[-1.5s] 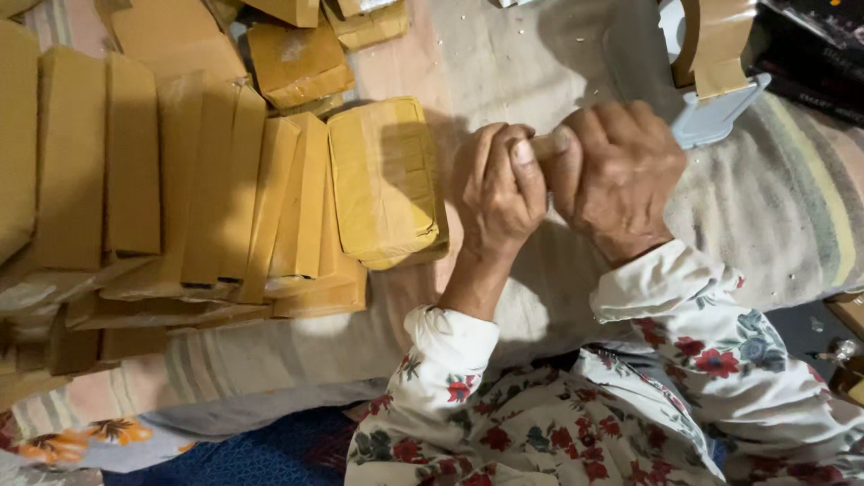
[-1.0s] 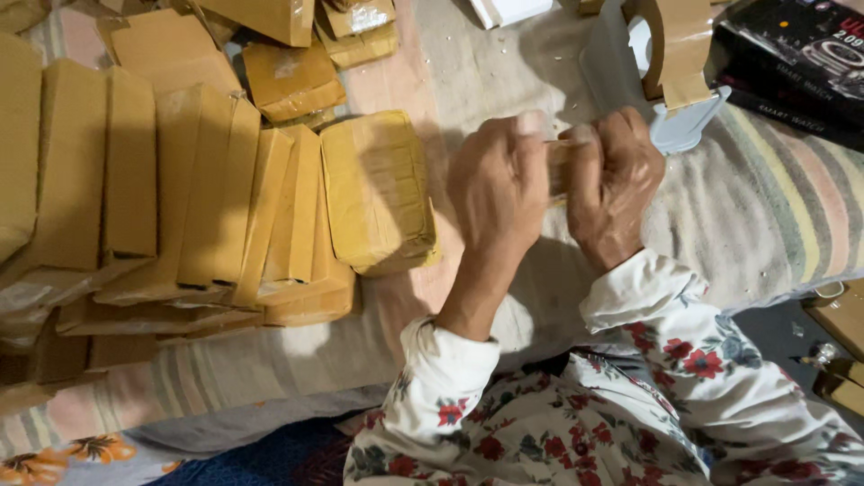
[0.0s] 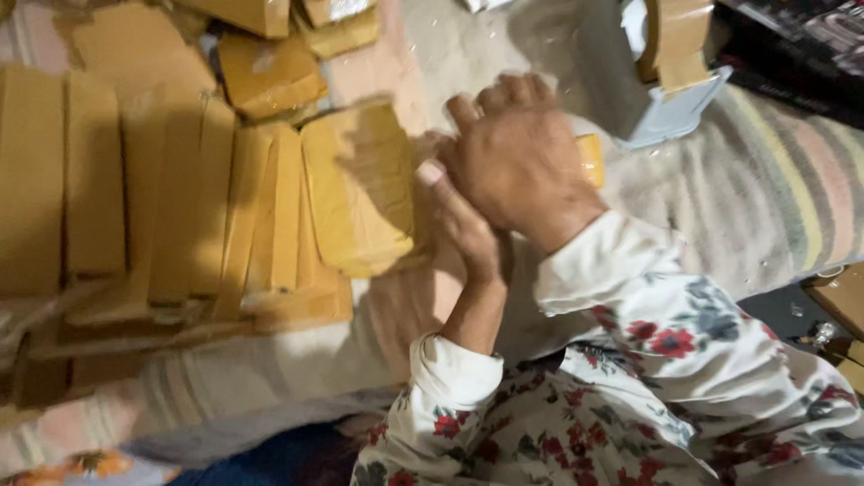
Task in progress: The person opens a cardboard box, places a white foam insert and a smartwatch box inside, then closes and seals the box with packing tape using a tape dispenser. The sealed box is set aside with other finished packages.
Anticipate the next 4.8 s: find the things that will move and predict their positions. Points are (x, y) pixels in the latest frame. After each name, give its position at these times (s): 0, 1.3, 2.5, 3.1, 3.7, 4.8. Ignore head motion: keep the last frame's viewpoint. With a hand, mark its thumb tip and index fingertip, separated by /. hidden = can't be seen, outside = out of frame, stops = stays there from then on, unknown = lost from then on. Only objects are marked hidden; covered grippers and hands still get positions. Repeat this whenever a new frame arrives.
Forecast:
orange-brown taped cardboard box: (567, 162) (537, 179) (520, 197) (515, 186) (464, 163) (361, 171)
left hand: (439, 168)/(448, 134) (513, 97)/(506, 125) (475, 252)/(440, 222) (580, 255)/(504, 203) (545, 272)/(463, 201) (477, 82)/(491, 86)
right hand: (436, 141)/(460, 117) (548, 92)/(530, 99) (581, 155)/(559, 132) (616, 155)/(606, 144) (503, 215)/(505, 136) (563, 127)/(548, 121)

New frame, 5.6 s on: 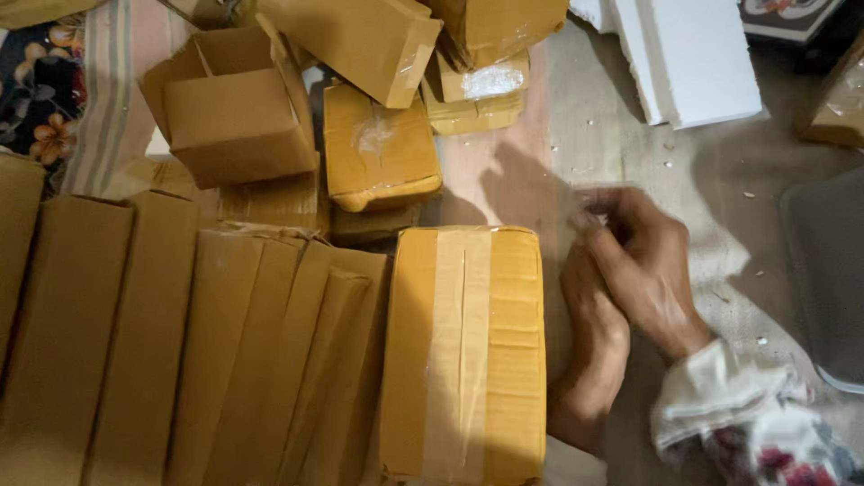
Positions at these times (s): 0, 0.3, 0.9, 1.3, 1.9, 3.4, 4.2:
yellow cardboard box with flaps: (475, 108) (483, 117) (529, 113) (566, 110) (686, 187) (739, 285) outside
left hand: (604, 271)/(607, 246) (584, 266)/(581, 255) (578, 256)/(601, 247) (573, 245)/(570, 221) (667, 249)/(642, 231) (726, 272)/(672, 199) outside/(753, 446)
right hand: (586, 225)/(590, 207) (511, 120)/(503, 115) outside (647, 94)/(617, 91) (770, 245)/(765, 218) (730, 356)/(820, 284) outside

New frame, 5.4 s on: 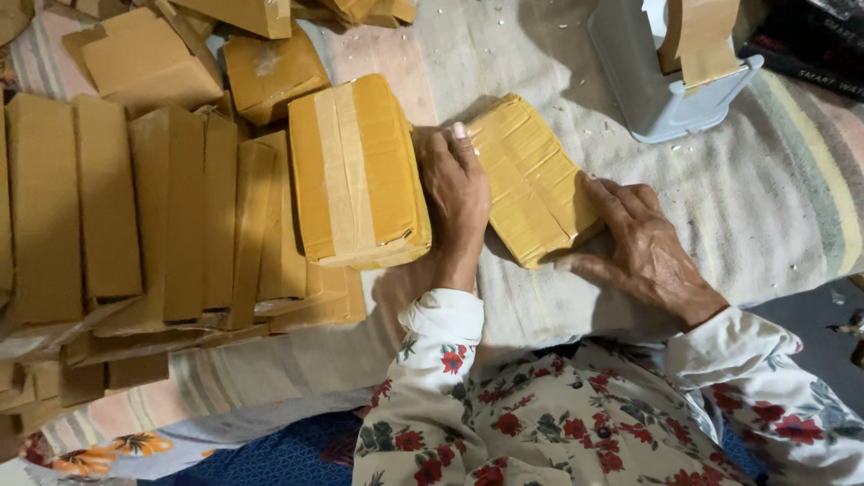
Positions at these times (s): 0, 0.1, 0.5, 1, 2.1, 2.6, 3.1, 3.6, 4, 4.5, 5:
yellow cardboard box with flaps: (527, 178) (527, 182) (543, 201) (552, 202) (550, 201) (552, 202) (553, 202) (568, 193) (579, 201) (579, 204) (563, 211)
left hand: (459, 128)/(458, 145) (456, 124)/(454, 138) (494, 126)/(500, 122) (510, 132)/(512, 131) (529, 126)/(514, 150) (564, 184)/(484, 127) (502, 159)/(476, 126) (486, 170)/(487, 141) (502, 176)/(502, 112) (519, 143)/(507, 147) (463, 157)/(445, 147)
right hand: (568, 264)/(596, 180) (574, 253)/(594, 180) (589, 231)/(596, 174) (585, 251)/(612, 175) (565, 221)/(612, 169) (584, 206)/(609, 175) (596, 195)/(605, 173) (569, 226)/(648, 146) (697, 174)/(677, 154) (628, 216)/(633, 161) (618, 278)/(641, 241)

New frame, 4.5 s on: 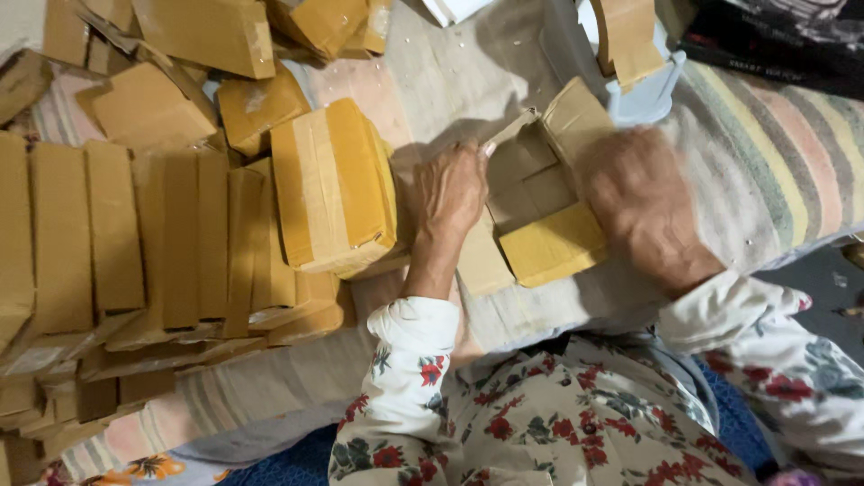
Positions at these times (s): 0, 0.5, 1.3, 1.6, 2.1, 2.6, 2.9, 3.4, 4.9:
yellow cardboard box with flaps: (540, 200) (522, 207) (546, 193) (545, 186) (534, 179) (542, 192) (523, 184) (511, 173) (506, 148)
white foam insert: (466, 7) (466, 7) (466, 7) (466, 7) outside (454, 116) (457, 142) (504, 168) (486, 149)
left hand: (482, 150)/(473, 155) (431, 167)/(415, 159) (457, 182)/(469, 125) (463, 172)/(466, 140) (470, 180)/(461, 137) (466, 186)/(468, 162) (446, 174)/(446, 167) (438, 158)/(398, 133) (471, 179)/(448, 170)
right hand: (580, 205)/(578, 155) (574, 263)/(594, 228) (628, 168)/(607, 119) (462, 6)/outside outside (507, 195)/(486, 94) (536, 195)/(482, 106) (583, 167)/(517, 108) (560, 157)/(499, 107)

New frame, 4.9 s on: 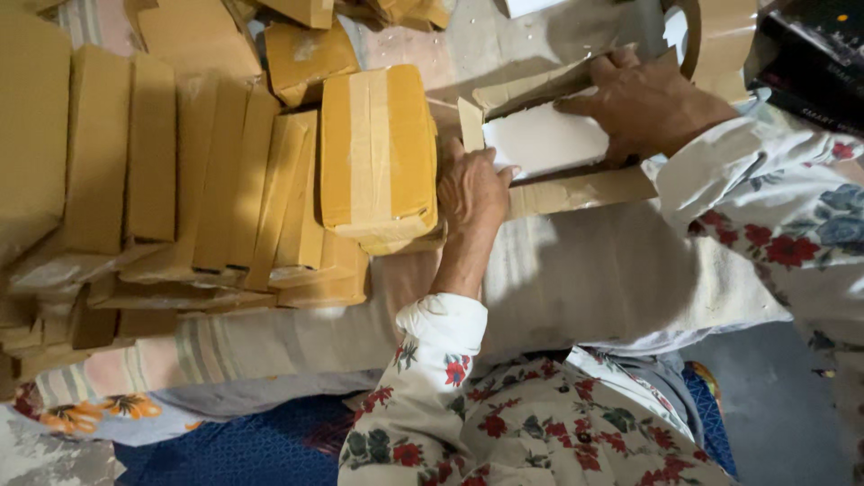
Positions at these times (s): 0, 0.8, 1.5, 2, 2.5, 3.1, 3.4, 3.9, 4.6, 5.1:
white foam insert: (547, 140) (570, 137) (586, 133) (579, 135) (568, 129) (548, 137) (541, 161) hidden hidden hidden
black ULTRA smartwatch box: (821, 40) (821, 40) (821, 40) (838, 41) (860, 105) (574, 60) (563, 107) (554, 128) (551, 139) (552, 137)
left hand: (516, 169)/(495, 155) (552, 126)/(541, 122) (543, 146)/(571, 125) (571, 164)/(559, 138) (572, 165)/(564, 137) (548, 152)/(547, 129) (506, 136)/(506, 127) (504, 89)/(501, 113) (555, 209)/(457, 173) (529, 188)/(501, 175)
right hand: (609, 167)/(561, 104) (593, 142)/(579, 127) (632, 168)/(636, 127) (826, 91)/outside (801, 106)/outside (550, 127)/outside (596, 151)/(565, 48) (588, 158)/(557, 92) (575, 172)/(544, 107) (588, 150)/(548, 111)

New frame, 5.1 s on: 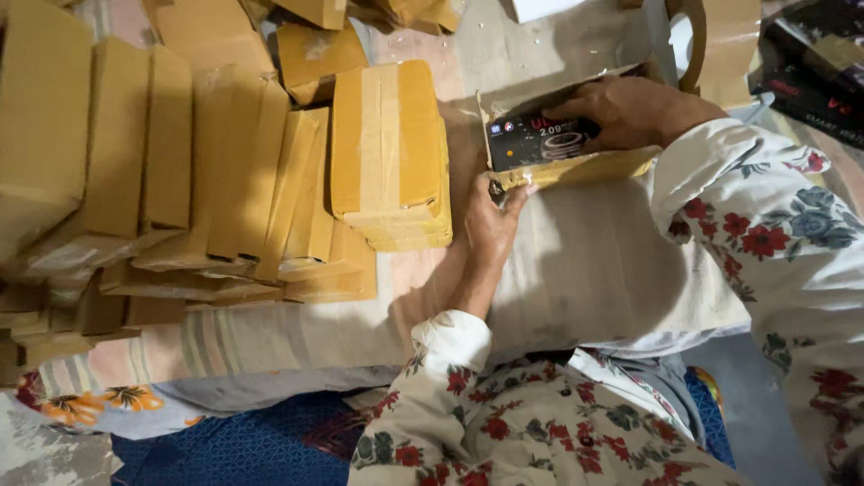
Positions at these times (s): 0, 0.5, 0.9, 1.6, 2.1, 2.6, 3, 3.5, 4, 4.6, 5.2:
black ULTRA smartwatch box: (553, 136) (555, 136) (570, 126) stops
left hand: (530, 187)/(503, 174) (528, 187)/(496, 161) (524, 182)/(496, 165) (531, 185)/(495, 154) (536, 183)/(510, 164) (540, 171)/(513, 160) (546, 175)/(509, 146) (527, 174)/(502, 160) (527, 165)/(509, 140) (516, 163)/(517, 138) (502, 162)/(509, 139)
right hand: (589, 150)/(549, 112) (576, 151)/(549, 117) (649, 177)/(678, 141) (616, 182)/(643, 147) (631, 169)/(655, 123) (619, 197)/(657, 136) (639, 112)/(634, 90) (637, 111)/(619, 95) (610, 87)/(609, 54) (622, 121)/(630, 94) (629, 88)/(616, 55)

